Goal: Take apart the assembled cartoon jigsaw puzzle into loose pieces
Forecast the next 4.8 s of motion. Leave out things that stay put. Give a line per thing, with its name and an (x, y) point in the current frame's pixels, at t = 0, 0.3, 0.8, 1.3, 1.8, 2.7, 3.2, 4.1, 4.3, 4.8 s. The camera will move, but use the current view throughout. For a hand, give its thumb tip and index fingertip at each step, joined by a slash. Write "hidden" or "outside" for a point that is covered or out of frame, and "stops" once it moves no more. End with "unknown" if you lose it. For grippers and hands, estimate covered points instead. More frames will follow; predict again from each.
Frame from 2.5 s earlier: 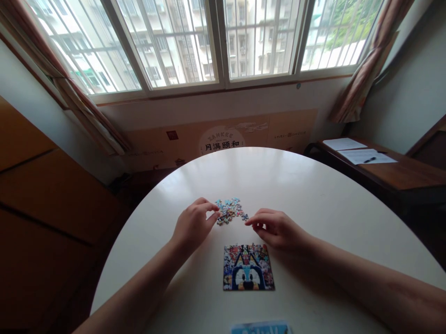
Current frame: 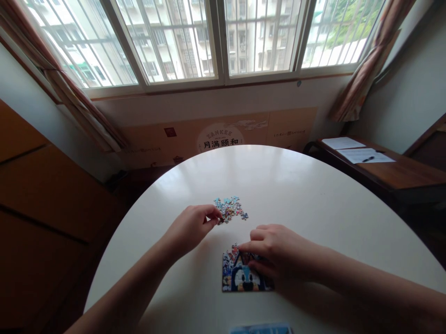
left hand: (217, 222)/(221, 223) (210, 205)/(213, 198) (228, 244)/(231, 243) (230, 249)/(236, 249) (231, 250)/(234, 247) (232, 249)/(234, 249) (229, 250)/(230, 251) (237, 247)/(236, 243) stops
right hand: (251, 265)/(239, 256) (248, 265)/(236, 256) (249, 263)/(240, 255) (248, 262)/(247, 257) (251, 263)/(249, 259) (251, 262)/(247, 260) (252, 262)/(247, 262) (249, 250)/(247, 248) stops

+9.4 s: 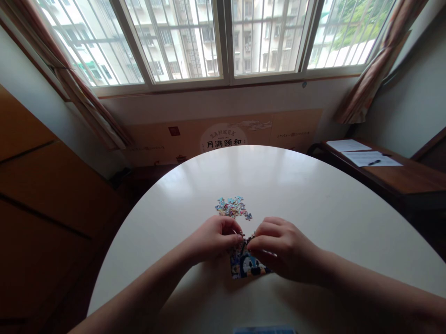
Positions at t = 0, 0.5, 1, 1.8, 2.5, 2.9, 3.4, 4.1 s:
cartoon jigsaw puzzle: (250, 257) (248, 258) (249, 258) (251, 258) (249, 257) (249, 257) (245, 260) (241, 262)
small jigsaw piece: (243, 237) (241, 240) (223, 213) hidden hidden hidden hidden hidden
small jigsaw piece: hidden hidden hidden hidden (247, 237) (247, 234) (219, 207) hidden
left hand: (244, 242)/(242, 241) (240, 238)/(240, 241) (223, 211)/(220, 216) (231, 216)/(234, 216) (241, 234)/(243, 239) (240, 231)/(240, 237) (217, 205)/(218, 206) (243, 240)/(247, 235)
right hand: (253, 251)/(250, 251) (252, 259)/(242, 252) (251, 260)/(243, 258) (266, 248)/(260, 251) (262, 253)/(253, 253) (260, 254)/(250, 254) (257, 257)/(247, 255) (261, 262)/(254, 254)

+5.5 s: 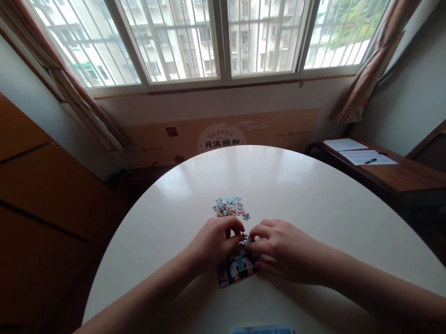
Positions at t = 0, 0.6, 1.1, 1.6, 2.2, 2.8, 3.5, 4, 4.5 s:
cartoon jigsaw puzzle: (236, 263) (237, 264) (233, 264) (233, 265) (231, 265) (230, 268) (230, 266) (247, 244) (253, 241)
small jigsaw piece: (244, 238) (216, 208) hidden hidden hidden hidden hidden hidden hidden
small jigsaw piece: hidden hidden (242, 236) (244, 237) (242, 236) (244, 237) (222, 210) hidden hidden
left hand: (239, 237)/(243, 237) (213, 208)/(214, 209) (238, 236)/(240, 238) (237, 239)/(243, 238) (237, 236)/(247, 235) (239, 239)/(245, 238) (218, 213)/(224, 207) (223, 220)/(224, 225) (232, 235)/(238, 229)
right hand: (257, 264)/(250, 255) (257, 265)/(248, 255) (254, 263)/(246, 255) (256, 265)/(251, 257) (256, 264)/(250, 258) (256, 265)/(252, 260) (255, 266)/(242, 255) (268, 252)/(263, 247) (263, 247)/(250, 238)

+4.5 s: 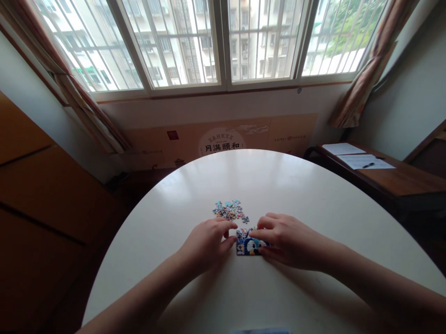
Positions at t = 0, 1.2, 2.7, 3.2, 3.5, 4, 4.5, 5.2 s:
cartoon jigsaw puzzle: (254, 242) (250, 252) (248, 253) (247, 254) (247, 254) (240, 255) (244, 252) (239, 256)
small jigsaw piece: hidden (237, 236) (239, 240) (236, 227) (233, 225) hidden hidden hidden
left hand: (233, 237)/(238, 230) (232, 236)/(235, 236) (235, 241)/(239, 240) (231, 227)/(234, 227) (228, 220)/(234, 220) (225, 218)/(231, 216) (238, 241)/(240, 240) (235, 243)/(238, 240)
right hand: (263, 248)/(251, 240) (260, 262)/(248, 254) (258, 262)/(253, 259) (258, 263)/(250, 259) (257, 264)/(250, 259) (252, 263)/(239, 258) (258, 263)/(255, 259) (256, 266)/(252, 263)

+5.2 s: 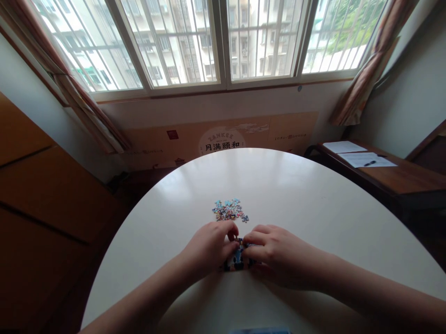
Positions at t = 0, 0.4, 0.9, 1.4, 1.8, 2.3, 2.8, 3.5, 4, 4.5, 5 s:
small jigsaw piece: (238, 241) (238, 238) (224, 224) hidden hidden hidden hidden hidden hidden hidden hidden
small jigsaw piece: hidden hidden hidden hidden hidden (239, 242) (238, 242) (238, 242) (233, 231) (230, 225) hidden
left hand: (233, 244)/(236, 241) (232, 238)/(236, 239) (222, 219)/(225, 216) (229, 230)/(230, 233) (235, 242)/(237, 240) (234, 245)/(236, 243) (233, 244)/(235, 244) (232, 243)/(236, 245) (225, 232)/(229, 232) (225, 226)/(226, 229) (235, 241)/(242, 241)

